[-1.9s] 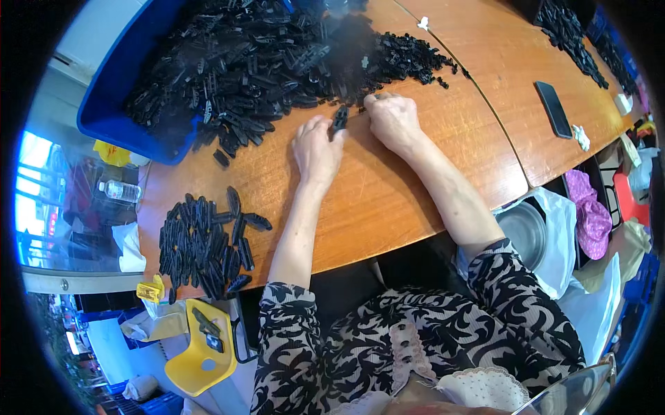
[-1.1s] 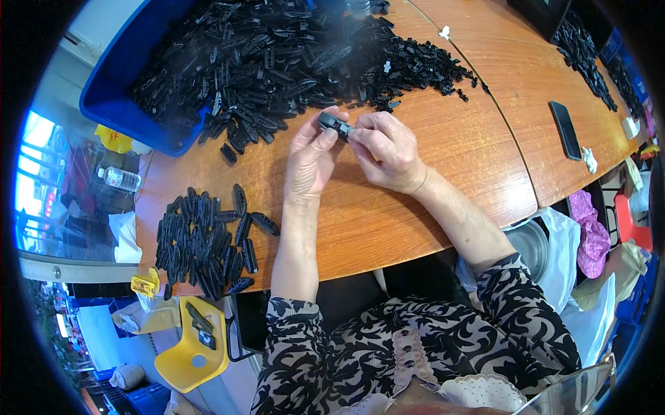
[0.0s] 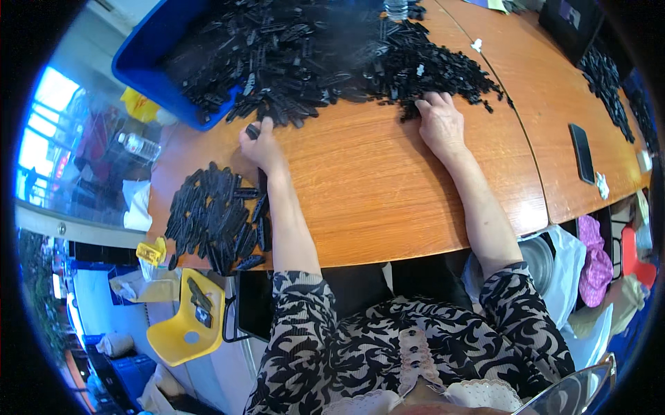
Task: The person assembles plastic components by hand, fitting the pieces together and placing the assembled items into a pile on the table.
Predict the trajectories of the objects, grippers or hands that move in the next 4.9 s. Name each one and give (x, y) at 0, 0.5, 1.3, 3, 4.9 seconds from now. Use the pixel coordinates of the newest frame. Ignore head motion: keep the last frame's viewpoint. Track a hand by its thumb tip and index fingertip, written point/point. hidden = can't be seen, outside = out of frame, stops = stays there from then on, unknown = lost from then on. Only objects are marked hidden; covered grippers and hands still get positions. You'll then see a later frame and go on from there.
black oblong plastic pieces: (253, 132) (279, 131) (337, 132) (312, 135) (344, 131)
left hand: (263, 115)/(256, 118) (330, 122)/(316, 120) (360, 129)/(356, 114) (323, 124)/(317, 108) (360, 128)/(360, 114)
right hand: (426, 113)/(419, 105) (402, 128)/(396, 123) (383, 131)/(386, 124) (398, 124)/(402, 112) (378, 140)/(378, 131)

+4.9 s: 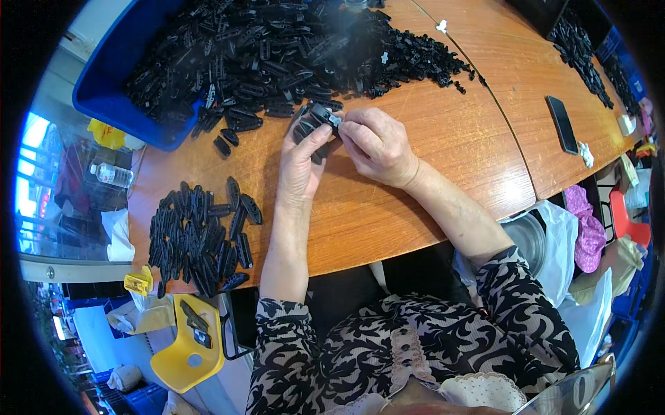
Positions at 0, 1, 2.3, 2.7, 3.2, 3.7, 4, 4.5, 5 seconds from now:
black oblong plastic pieces: (310, 133) (319, 154) (322, 146) (253, 175) hidden hidden hidden hidden hidden
black oblong plastic piece: hidden (299, 121) (299, 121) (299, 121) (299, 121) (325, 120) (330, 122) (316, 121) (318, 124)
left hand: (326, 127)/(326, 112) (321, 133)/(332, 140) (339, 149)/(339, 143) (262, 179)/(252, 173) (252, 167)/(237, 161) (321, 123)/(325, 105) (328, 125)/(334, 105) (324, 122)/(330, 109) (271, 103)/(262, 113)
right hand: (347, 137)/(346, 128) (348, 143)/(339, 141) (336, 137)/(340, 136) (369, 110)/(364, 100) (356, 134)/(350, 129) (352, 125)/(354, 119) (348, 130)/(346, 121) (342, 146)/(335, 131) (351, 125)/(339, 113)

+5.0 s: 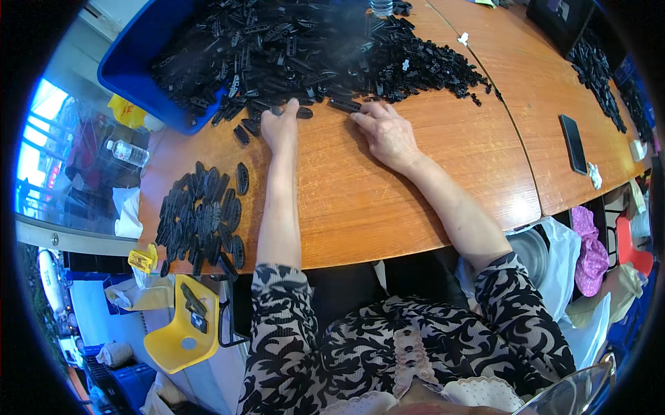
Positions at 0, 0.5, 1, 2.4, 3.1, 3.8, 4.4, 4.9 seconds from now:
black oblong plastic pieces: hidden hidden hidden (239, 131) (300, 130) (329, 141) (334, 142) (284, 142)
small black plastic insert: hidden hidden hidden hidden hidden (368, 111) (356, 124) hidden
left hand: (294, 99)/(284, 108) (343, 136)/(333, 128) (346, 127)/(350, 113) (251, 129)/(243, 138) (318, 125)/(309, 126) (341, 120)/(347, 110) (347, 126)/(353, 111) (302, 141)/(300, 141)
right hand: (370, 128)/(359, 115) (378, 138)/(378, 135) (366, 134)/(365, 126) (401, 111)/(394, 96) (391, 120)/(390, 116) (379, 123)/(380, 119) (364, 143)/(363, 133) (369, 141)/(367, 130)

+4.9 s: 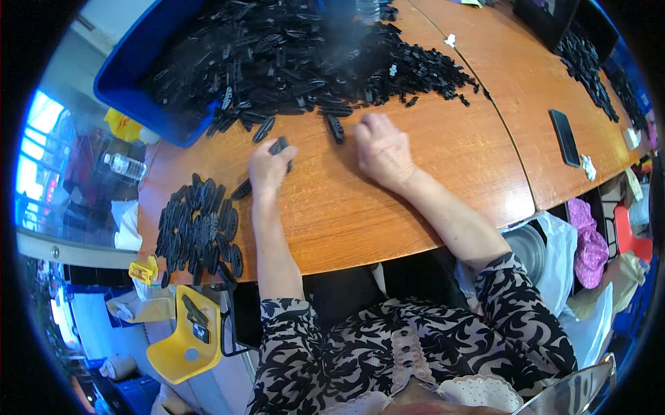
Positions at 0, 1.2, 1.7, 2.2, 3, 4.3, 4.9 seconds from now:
black oblong plastic piece: (335, 128) (329, 130) (334, 127) (339, 126) (341, 125) (309, 132) (336, 125)
small black plastic insert: hidden hidden (361, 120) (350, 128) (350, 123) hidden hidden
left hand: (297, 147)/(295, 148) (325, 128)/(332, 119) (329, 127)/(334, 115) (336, 130)/(342, 115) (337, 125)/(345, 111) (309, 121)/(319, 129) (348, 137)/(340, 131)
right hand: (363, 145)/(360, 135) (366, 142)/(357, 134) (363, 125)/(364, 118) (353, 132)/(353, 130) (358, 132)/(358, 124) (379, 126)/(367, 122) (377, 140)/(379, 132)

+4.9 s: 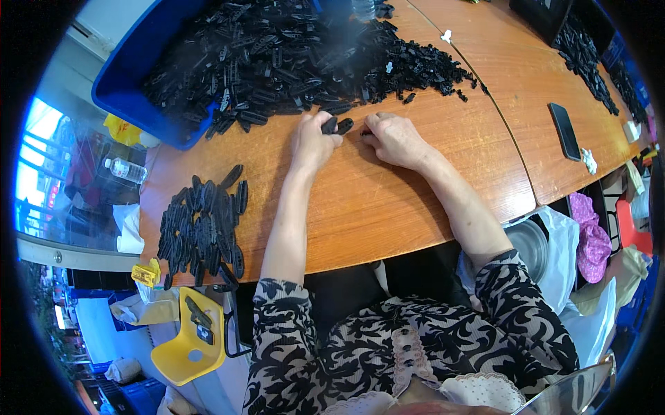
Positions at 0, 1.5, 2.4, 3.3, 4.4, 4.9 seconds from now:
black oblong plastic piece: (329, 126) (322, 133) (293, 132) (313, 132) (322, 132) (328, 137)
left hand: (342, 137)/(334, 131) (328, 131)/(343, 136) (316, 121)/(313, 126) (331, 120)/(334, 108) (338, 129)/(341, 132) (348, 146)/(347, 138)
right hand: (371, 139)/(372, 131) (352, 139)/(344, 139) (416, 106)/(408, 96) (359, 126)/(358, 120) (364, 138)/(353, 136) (352, 129)/(352, 126)

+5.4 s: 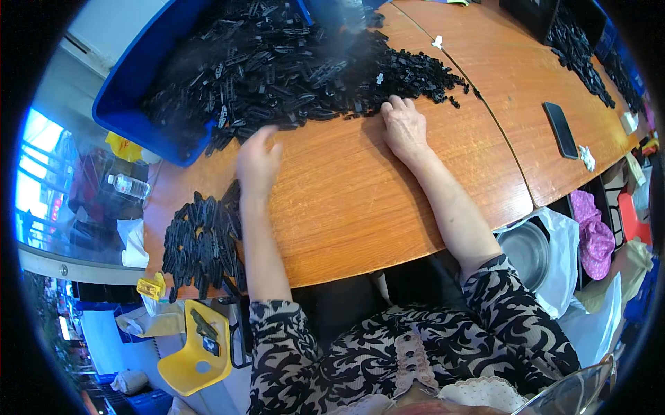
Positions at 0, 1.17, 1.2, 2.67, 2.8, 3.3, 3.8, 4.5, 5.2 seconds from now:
black oblong plastic pieces: hidden (325, 138) (325, 138) (308, 123) (320, 127) (317, 140) (320, 142) (302, 154) (312, 131)
small black plastic insert: hidden hidden hidden hidden hidden (345, 124) (335, 134) hidden hidden
left hand: (278, 147)/(273, 129) (313, 139)/(317, 133) (312, 139)/(316, 133) (319, 129)/(307, 117) (322, 133)/(315, 121) (321, 142)/(320, 124) (327, 141)/(329, 128) (306, 136)/(306, 135) (310, 140)/(304, 127)
right hand: (393, 121)/(386, 112) (343, 153)/(343, 146) (343, 153)/(342, 147) (386, 119)/(382, 115) (390, 118)/(387, 112) (353, 133)/(353, 125) (350, 149)/(343, 136) (329, 172)/(318, 154) (374, 138)/(371, 128)

